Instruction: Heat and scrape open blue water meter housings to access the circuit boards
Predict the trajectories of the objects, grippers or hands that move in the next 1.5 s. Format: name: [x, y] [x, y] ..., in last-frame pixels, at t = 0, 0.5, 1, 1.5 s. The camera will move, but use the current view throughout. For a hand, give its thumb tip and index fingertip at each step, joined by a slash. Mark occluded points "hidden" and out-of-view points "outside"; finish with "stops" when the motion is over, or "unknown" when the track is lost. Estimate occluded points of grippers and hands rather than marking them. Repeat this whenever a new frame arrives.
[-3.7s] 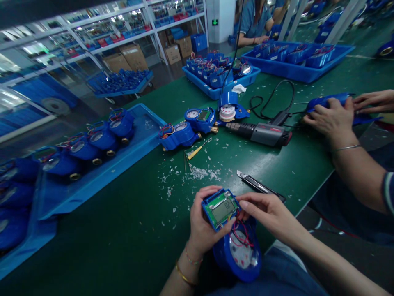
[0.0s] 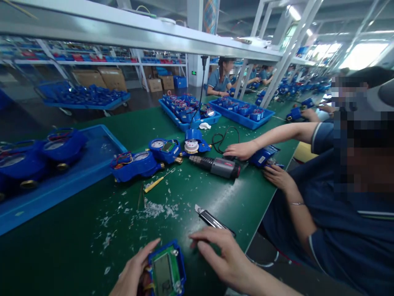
right hand: [197, 249]/[186, 247] [270, 174]/[267, 183] [236, 244]/[231, 241] outside

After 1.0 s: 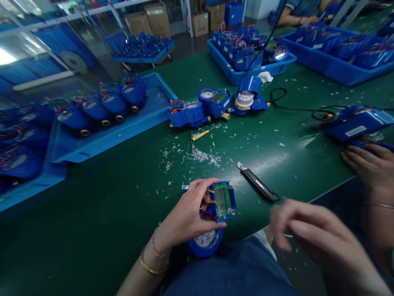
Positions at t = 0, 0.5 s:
right hand: [282, 197]/[273, 195] [210, 240]/[207, 222]

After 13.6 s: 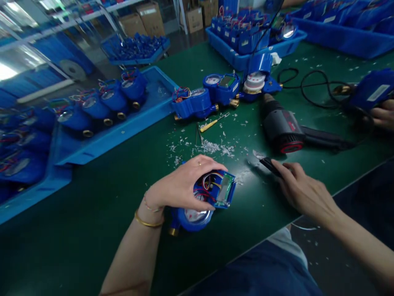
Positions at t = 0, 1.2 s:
black utility knife: [272, 168] [254, 204]
right hand: [279, 180]/[274, 163] [274, 228]/[250, 205]

